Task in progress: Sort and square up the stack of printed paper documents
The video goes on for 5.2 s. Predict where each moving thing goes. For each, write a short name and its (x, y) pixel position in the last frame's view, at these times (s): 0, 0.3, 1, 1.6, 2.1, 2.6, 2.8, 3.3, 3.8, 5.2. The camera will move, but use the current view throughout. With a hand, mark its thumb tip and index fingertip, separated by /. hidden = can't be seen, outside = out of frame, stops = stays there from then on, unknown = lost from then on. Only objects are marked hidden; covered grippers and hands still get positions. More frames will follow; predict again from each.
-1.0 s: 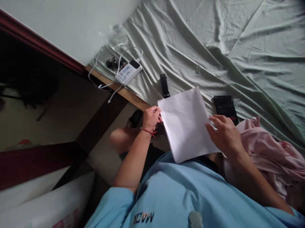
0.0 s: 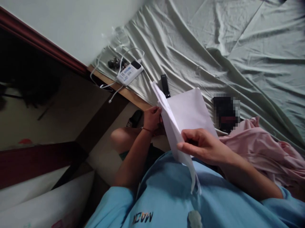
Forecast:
stack of printed paper documents: (186, 125) (185, 124) (189, 124) (189, 125) (188, 125) (188, 126) (188, 126) (182, 125) (187, 121) (174, 133)
right hand: (176, 147)/(186, 152) (177, 142)/(192, 148) (211, 124)/(211, 118) (210, 126)/(209, 118) (210, 126)/(206, 122) (207, 127)/(208, 128) (206, 129)/(209, 131) (162, 150)/(169, 149) (176, 132)/(177, 133) (125, 164)/(120, 157)

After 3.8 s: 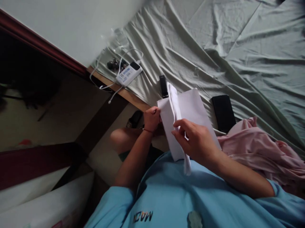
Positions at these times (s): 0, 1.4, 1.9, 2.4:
stack of printed paper documents: (185, 122) (172, 134) (180, 129) (186, 126)
right hand: (174, 132)/(175, 133) (124, 163)/(119, 157) (225, 111)/(239, 101) (215, 114)/(234, 103)

